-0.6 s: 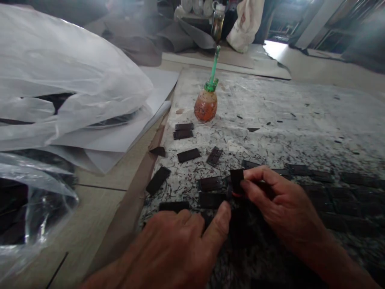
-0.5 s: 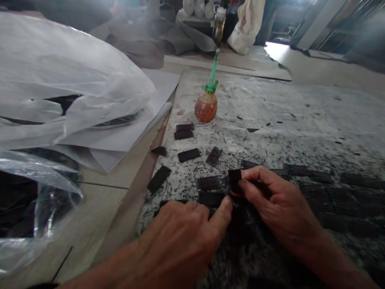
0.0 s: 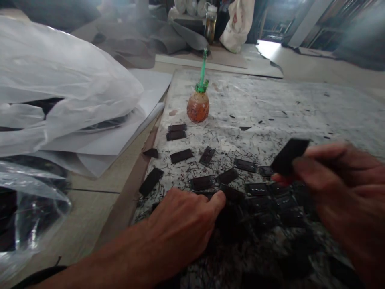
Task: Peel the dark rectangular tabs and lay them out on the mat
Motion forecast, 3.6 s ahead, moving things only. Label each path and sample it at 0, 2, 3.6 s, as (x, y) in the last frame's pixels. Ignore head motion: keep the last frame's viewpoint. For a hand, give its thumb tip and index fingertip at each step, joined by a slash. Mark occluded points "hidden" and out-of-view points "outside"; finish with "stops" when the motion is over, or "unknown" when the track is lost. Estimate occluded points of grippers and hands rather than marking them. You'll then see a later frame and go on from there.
dark rectangular tab: (290, 157) (203, 239) (198, 184)
left hand: (200, 216)/(218, 211) (190, 261)/(206, 247) (168, 208)/(192, 191)
right hand: (277, 170)/(273, 174) (222, 248)/(222, 247) (207, 182)/(205, 190)

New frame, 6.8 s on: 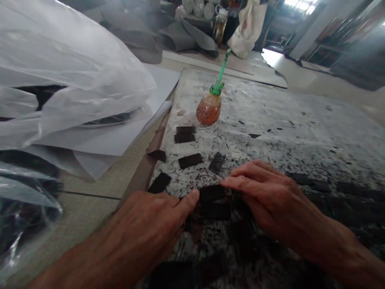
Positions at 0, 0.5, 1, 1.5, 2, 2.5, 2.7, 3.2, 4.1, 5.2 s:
dark rectangular tab: hidden hidden hidden outside (236, 284) (212, 286) (209, 280) (207, 279) (214, 271) (210, 275)
left hand: (170, 212)/(199, 197) (173, 213)/(196, 197) (196, 252)/(229, 204) outside/(274, 232) outside outside outside outside outside outside
right hand: (240, 188)/(220, 189) (239, 211)/(223, 201) (246, 242)/(226, 209) outside (253, 288)/outside (234, 283)/outside (229, 279)/outside (228, 274)/outside outside/(225, 288) outside/(217, 286)

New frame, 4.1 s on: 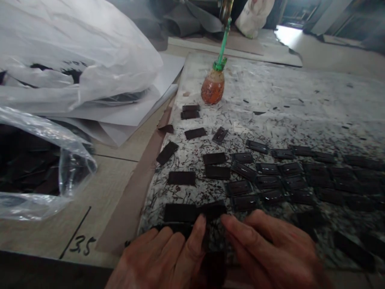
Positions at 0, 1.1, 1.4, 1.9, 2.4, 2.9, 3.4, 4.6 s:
dark rectangular tab: (214, 269) (214, 269) (214, 269) (214, 269) (213, 276) outside outside (228, 252)
left hand: (195, 246)/(204, 222) (195, 249)/(204, 221) (199, 244)/(205, 216) (200, 247)/(204, 220) (197, 249)/(205, 223) (198, 248)/(206, 225) (202, 251)/(208, 228) (195, 260)/(213, 240)
right hand: (238, 238)/(221, 224) (227, 238)/(214, 222) (223, 237)/(210, 214) (234, 235)/(218, 220) (236, 269)/(226, 258) (248, 288)/outside outside (270, 262)/(251, 260)

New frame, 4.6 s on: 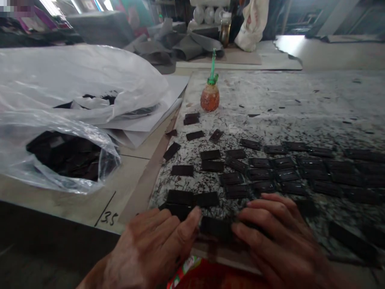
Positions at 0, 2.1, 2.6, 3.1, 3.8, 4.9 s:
dark rectangular tab: (217, 228) (254, 226) stops
thin-framed eyeglasses: hidden (264, 140) (269, 103) stops
right hand: (247, 232)/(233, 232) (301, 125)/(299, 129) (310, 84)/(289, 104) (268, 203)/(255, 202) (216, 218)/(215, 225) (249, 200)/(245, 202)

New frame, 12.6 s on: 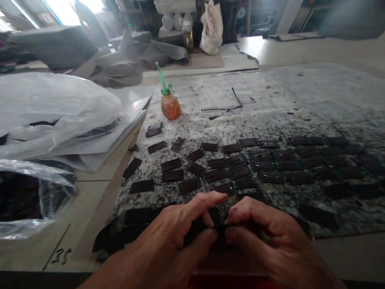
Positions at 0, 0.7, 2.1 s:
dark rectangular tab: (220, 231) (228, 203) (222, 191)
left hand: (204, 234)/(217, 201) (209, 226)/(221, 204) (208, 216)/(216, 198)
right hand: (228, 228)/(229, 240) (235, 196)/(234, 194) (233, 189)/(236, 193)

